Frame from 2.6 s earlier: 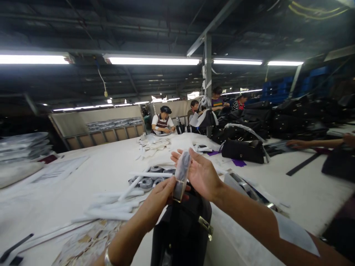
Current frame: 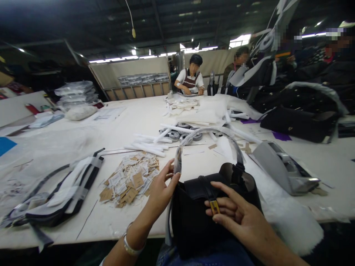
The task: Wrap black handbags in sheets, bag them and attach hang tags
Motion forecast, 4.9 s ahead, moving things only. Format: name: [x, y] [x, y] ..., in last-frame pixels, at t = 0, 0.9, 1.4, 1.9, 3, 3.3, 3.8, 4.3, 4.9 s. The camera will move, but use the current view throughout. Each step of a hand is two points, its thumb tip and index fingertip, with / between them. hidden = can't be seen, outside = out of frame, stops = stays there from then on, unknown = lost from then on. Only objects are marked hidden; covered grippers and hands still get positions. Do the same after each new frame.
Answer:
black handbag with gold clasp: [214, 211] [227, 208] [228, 207] [227, 205] [214, 201] [209, 198] [201, 188] [194, 184] [206, 184]
left hand: [178, 174]/[175, 161] [208, 205]/[210, 208] [209, 205]/[209, 206] [206, 216]/[208, 222] [192, 220]/[193, 221] [157, 210]/[158, 211] [119, 253]/[114, 245] [126, 237]/[127, 226] [183, 197]/[171, 171]
right hand: [215, 214]/[210, 185] [211, 212]/[217, 194] [211, 212]/[211, 190] [214, 221]/[204, 188] [201, 195]/[194, 185] [199, 189]/[192, 176] [191, 184]/[191, 172] [197, 180]/[194, 170] [238, 188]/[237, 170]

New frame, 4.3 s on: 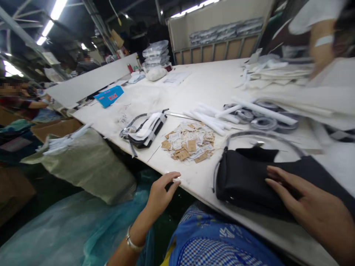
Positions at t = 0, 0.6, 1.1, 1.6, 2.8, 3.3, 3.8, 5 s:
black handbag with gold clasp: [269, 183] [291, 195] [278, 188] [268, 188] [262, 186] [262, 186] [263, 187] [266, 185]
white wrapping sheet: hidden hidden hidden hidden hidden [308, 97] [314, 151] [267, 184]
left hand: [179, 183]/[180, 175] [245, 188]/[239, 153] [252, 206]/[288, 196] [235, 190]/[264, 201] [243, 193]/[260, 198] unknown
right hand: [280, 183]/[275, 169] outside [302, 232]/[311, 197] [311, 231]/[283, 203] [321, 129]/[318, 127] [343, 108]/[353, 105] outside/[337, 177] [298, 228]/[267, 198]

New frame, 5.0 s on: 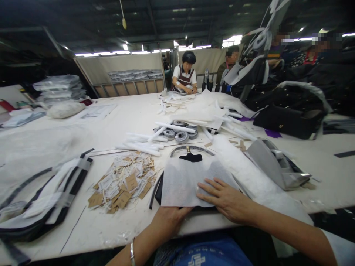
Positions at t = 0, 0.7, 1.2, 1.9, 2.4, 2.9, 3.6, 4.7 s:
black handbag with gold clasp: [194, 185] [196, 185] [196, 184] [195, 185] [197, 184] [195, 173] [194, 168] [196, 181]
white wrapping sheet: [194, 183] [198, 181] [197, 181] [197, 181] [198, 181] [196, 173] [197, 173] [197, 185]
left hand: [181, 211]/[198, 200] [194, 198]/[195, 183] [195, 200]/[197, 185] [195, 200]/[197, 186] [187, 198]/[193, 185] [186, 175]/[186, 170] [188, 170]/[184, 165] [195, 199]/[194, 177]
right hand: [218, 204]/[197, 196] [217, 206]/[200, 188] [209, 211]/[198, 188] [211, 218]/[198, 188] [218, 206]/[206, 189] unknown

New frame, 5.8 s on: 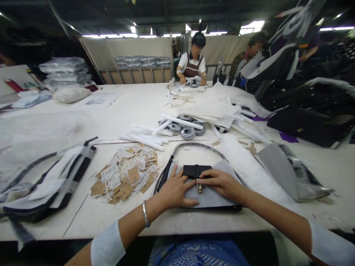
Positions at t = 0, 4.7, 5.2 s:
black handbag with gold clasp: [200, 186] [195, 172] [195, 172]
white wrapping sheet: [204, 192] [196, 172] [196, 172]
stack of white wrapping sheets: [210, 108] [213, 99] [225, 95]
right hand: [207, 181]/[197, 182] [220, 103]/[218, 99] [238, 113]/[233, 106]

